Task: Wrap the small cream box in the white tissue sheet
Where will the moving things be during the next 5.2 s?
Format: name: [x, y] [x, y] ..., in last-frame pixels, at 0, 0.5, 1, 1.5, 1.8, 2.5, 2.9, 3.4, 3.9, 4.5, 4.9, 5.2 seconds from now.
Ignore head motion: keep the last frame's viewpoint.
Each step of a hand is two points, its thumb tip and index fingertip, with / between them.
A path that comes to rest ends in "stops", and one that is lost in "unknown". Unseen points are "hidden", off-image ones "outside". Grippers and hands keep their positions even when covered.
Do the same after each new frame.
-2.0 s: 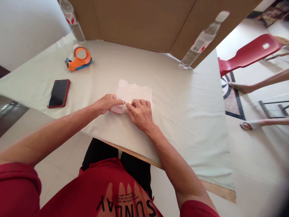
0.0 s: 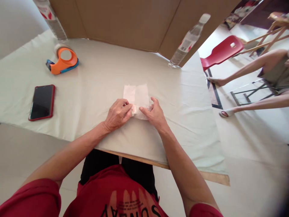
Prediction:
white translucent wrapping sheet: [137, 101] [136, 101] [133, 100] [132, 97] [132, 100] [133, 97] [133, 110] [131, 112] [130, 107] stops
left hand: [130, 109]/[133, 108] [132, 109]/[133, 109] [132, 111]/[133, 102] [130, 110]/[131, 105] [130, 110]/[132, 105] [130, 109]/[132, 105] [131, 111]/[129, 99] [126, 112]/[129, 106] [132, 109]/[132, 100] [131, 110]/[127, 95] [131, 109]/[131, 95] [131, 108]/[131, 95]
right hand: [140, 107]/[150, 98] [140, 106]/[147, 93] [135, 109]/[142, 92] [134, 115]/[133, 95] [142, 104]/[144, 95] [132, 95]/[131, 96] [133, 108]/[129, 107] [134, 115]/[129, 107] [134, 103]/[130, 106] [131, 108]/[131, 100] [132, 106]/[131, 100] [132, 108]/[136, 93]

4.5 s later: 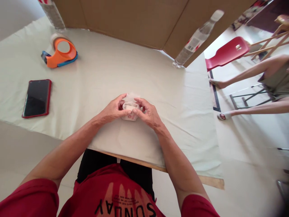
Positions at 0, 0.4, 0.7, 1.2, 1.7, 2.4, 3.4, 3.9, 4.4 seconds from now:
left hand: [132, 111]/[128, 94] [132, 110]/[132, 95] [132, 110]/[132, 95] [131, 110]/[130, 96] [131, 110]/[131, 99] [130, 107]/[131, 105] [127, 106]/[127, 105] [125, 108]/[126, 100] [128, 114]/[130, 103]
right hand: [132, 109]/[132, 101] [133, 107]/[133, 100] [133, 109]/[137, 93] [132, 108]/[133, 100] [134, 102]/[133, 106] [129, 117]/[128, 107] [129, 114]/[129, 108] [138, 108]/[135, 105] [133, 104]/[132, 107]

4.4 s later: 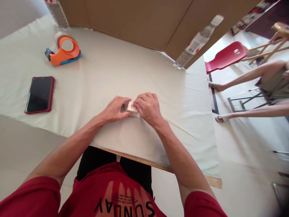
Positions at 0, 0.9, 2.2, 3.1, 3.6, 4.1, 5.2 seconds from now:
white translucent wrapping sheet: [132, 108] [135, 102] [134, 99] [130, 107] [131, 106] [129, 103] [130, 103]
small cream box with red logo: [132, 108] [133, 115] [133, 115] [132, 108] [173, 109] [172, 108] [132, 106]
left hand: [130, 113]/[132, 102] [129, 101]/[130, 96] [118, 90]/[115, 101] [128, 122]/[129, 101] [128, 122]/[129, 100] [126, 117]/[126, 95] [124, 116]/[126, 96]
right hand: [134, 103]/[134, 105] [154, 72]/[149, 75] [151, 93]/[154, 87] [133, 113]/[133, 101] [171, 108]/[179, 98] [134, 119]/[137, 106] [132, 111]/[132, 96]

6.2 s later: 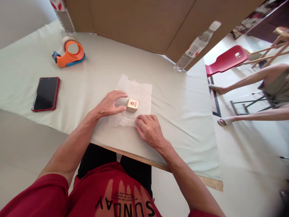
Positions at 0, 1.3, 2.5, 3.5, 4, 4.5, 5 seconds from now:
white translucent wrapping sheet: [131, 103] [134, 99] [132, 99] [136, 98] [141, 99] [139, 103] [138, 101]
left hand: [126, 108]/[129, 97] [130, 105]/[126, 106] [119, 104]/[112, 101] [125, 105]/[123, 103] [129, 108]/[131, 109] [130, 110]/[133, 109] [131, 111]/[135, 108]
right hand: [137, 125]/[136, 124] [137, 106]/[138, 108] [129, 110]/[127, 109] [129, 109]/[126, 109] [136, 110]/[132, 107] [143, 113]/[152, 104] [141, 110]/[149, 98]

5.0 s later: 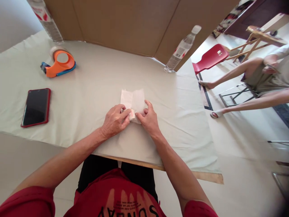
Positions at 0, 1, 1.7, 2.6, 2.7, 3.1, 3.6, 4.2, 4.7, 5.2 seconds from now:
white translucent wrapping sheet: [133, 105] [128, 103] [129, 104] [129, 110] [129, 113] [128, 118] [129, 113] [129, 114] stops
left hand: [127, 115]/[130, 113] [126, 116]/[130, 105] [127, 114]/[127, 114] [128, 114]/[123, 98] [128, 115]/[127, 104] [127, 118]/[126, 114] [129, 116]/[130, 108] [129, 116]/[128, 105] [129, 117]/[128, 104] [129, 116]/[132, 112]
right hand: [137, 113]/[143, 101] [131, 118]/[132, 103] [139, 106]/[140, 100] [130, 110]/[129, 110] [132, 115]/[128, 113] [132, 122]/[127, 116] [133, 109]/[131, 112] [129, 115]/[129, 113] [130, 108]/[129, 107] [131, 108]/[131, 111]

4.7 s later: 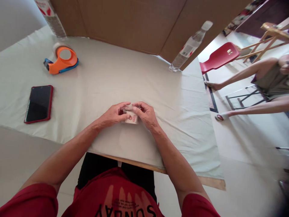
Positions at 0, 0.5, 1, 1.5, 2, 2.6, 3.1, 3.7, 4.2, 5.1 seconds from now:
white translucent wrapping sheet: [131, 115] [131, 116] [131, 117] [131, 116] [130, 116] [130, 115] [130, 116] [129, 114] [130, 115] [130, 106]
small cream box with red logo: [131, 118] [131, 118] [131, 117] [131, 116] [130, 116] [130, 115] [130, 115] [129, 114] [130, 114] [128, 111]
left hand: [131, 117]/[131, 103] [131, 116]/[134, 112] [130, 115]/[133, 113] [130, 114]/[132, 113] [130, 112]/[132, 111] [125, 111]/[128, 101] [125, 115]/[127, 100] [128, 118]/[130, 100] [128, 120]/[128, 100] [128, 117]/[129, 93]
right hand: [132, 108]/[132, 107] [134, 108]/[134, 112] [132, 122]/[132, 112] [130, 121]/[130, 111] [130, 120]/[128, 112] [138, 116]/[140, 101] [135, 120]/[137, 102] [129, 119]/[128, 110] [141, 109]/[141, 104] [133, 92]/[132, 94]

